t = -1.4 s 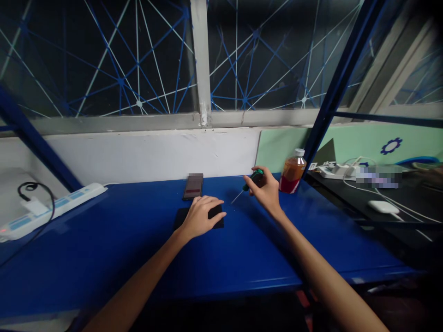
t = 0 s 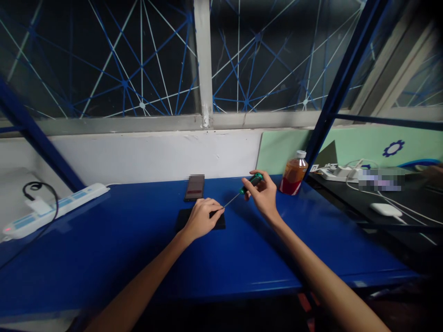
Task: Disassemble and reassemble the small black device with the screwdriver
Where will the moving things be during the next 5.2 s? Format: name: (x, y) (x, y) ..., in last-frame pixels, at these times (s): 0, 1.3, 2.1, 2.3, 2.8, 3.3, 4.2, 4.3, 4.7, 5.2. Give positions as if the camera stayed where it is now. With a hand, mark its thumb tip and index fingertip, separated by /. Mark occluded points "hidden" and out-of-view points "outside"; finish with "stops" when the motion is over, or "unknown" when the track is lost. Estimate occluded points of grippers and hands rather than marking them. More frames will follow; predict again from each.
small black rectangular device: (201, 219) (202, 219) (201, 218) (205, 210) (206, 206) stops
left hand: (224, 209)/(226, 214) (225, 212)/(229, 212) (228, 225)/(228, 201) (226, 214)/(224, 196) (225, 210)/(223, 195) stops
right hand: (245, 180)/(250, 174) (244, 182)/(249, 174) (249, 178)/(255, 172) (252, 175)/(258, 170) (249, 177)/(255, 171) (248, 177)/(255, 171) (255, 178)/(253, 172) stops

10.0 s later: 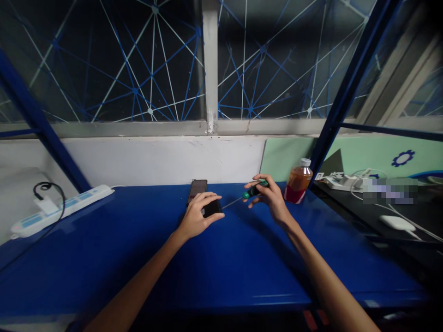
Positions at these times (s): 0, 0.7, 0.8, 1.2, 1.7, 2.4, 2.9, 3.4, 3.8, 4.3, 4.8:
small black rectangular device: (206, 210) (206, 212) (206, 212) (207, 213) (207, 214) (208, 217) (204, 223) (204, 225) (206, 227) (209, 227) (207, 235)
green and black screwdriver: (248, 194) (250, 197) (249, 196) (249, 197) (250, 196) (250, 196) (255, 194) stops
left hand: (224, 215)/(223, 199) (224, 215)/(224, 203) (224, 216)/(223, 205) (225, 216)/(224, 206) (225, 217)/(224, 209) (227, 219)/(226, 210) (231, 235)/(230, 223) (229, 236)/(232, 219) (219, 238)/(227, 221) (228, 225)/(223, 212) (227, 226)/(225, 213)

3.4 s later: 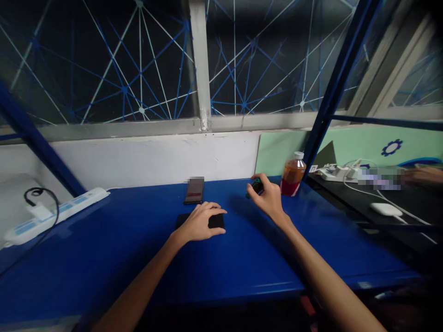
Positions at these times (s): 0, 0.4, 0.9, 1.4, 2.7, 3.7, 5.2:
small black rectangular device: (201, 222) (204, 224) (206, 223) (205, 231) (210, 229) (204, 226) (203, 225)
left hand: (226, 231)/(229, 214) (216, 234)/(223, 216) (224, 221)/(220, 208) (223, 221)/(221, 209) (217, 210)/(219, 207) (223, 213)/(223, 207) (223, 212)/(223, 215)

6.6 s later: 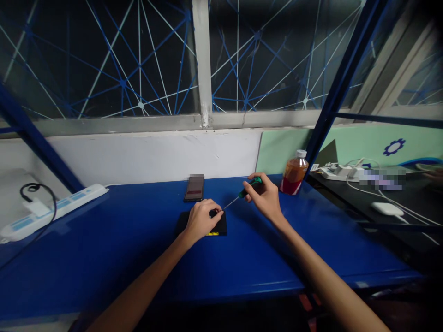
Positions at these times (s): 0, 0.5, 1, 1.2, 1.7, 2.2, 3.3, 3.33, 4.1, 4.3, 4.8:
small black rectangular device: (204, 223) (204, 223) (204, 224) (203, 223) (204, 223) (205, 224) (209, 209) stops
green and black screwdriver: (246, 191) (247, 190) (250, 188) (249, 190) (249, 190) (252, 187) stops
left hand: (221, 211)/(222, 213) (223, 211)/(223, 211) (219, 206)/(223, 206) (218, 207)/(222, 206) (218, 208)/(220, 195) (226, 243)/(225, 201) (227, 217)/(224, 191) (227, 217)/(224, 192) (227, 217)/(225, 195) (226, 216)/(225, 195) (227, 220)/(226, 198)
right hand: (246, 183)/(248, 180) (247, 181)/(250, 179) (251, 179)/(255, 176) (251, 179)/(254, 176) (250, 180)/(253, 177) (253, 178)/(256, 175) (258, 173)/(264, 172) (258, 173)/(263, 172) (258, 174)/(262, 172) stops

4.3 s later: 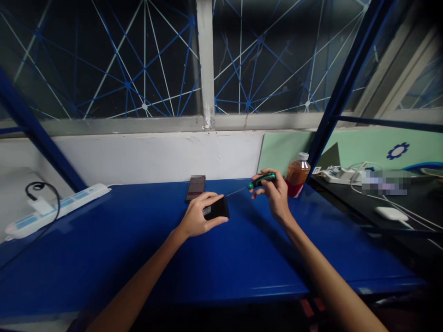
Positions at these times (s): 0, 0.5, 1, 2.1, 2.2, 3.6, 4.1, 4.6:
left hand: (228, 218)/(226, 197) (228, 222)/(228, 199) (228, 222)/(227, 201) stops

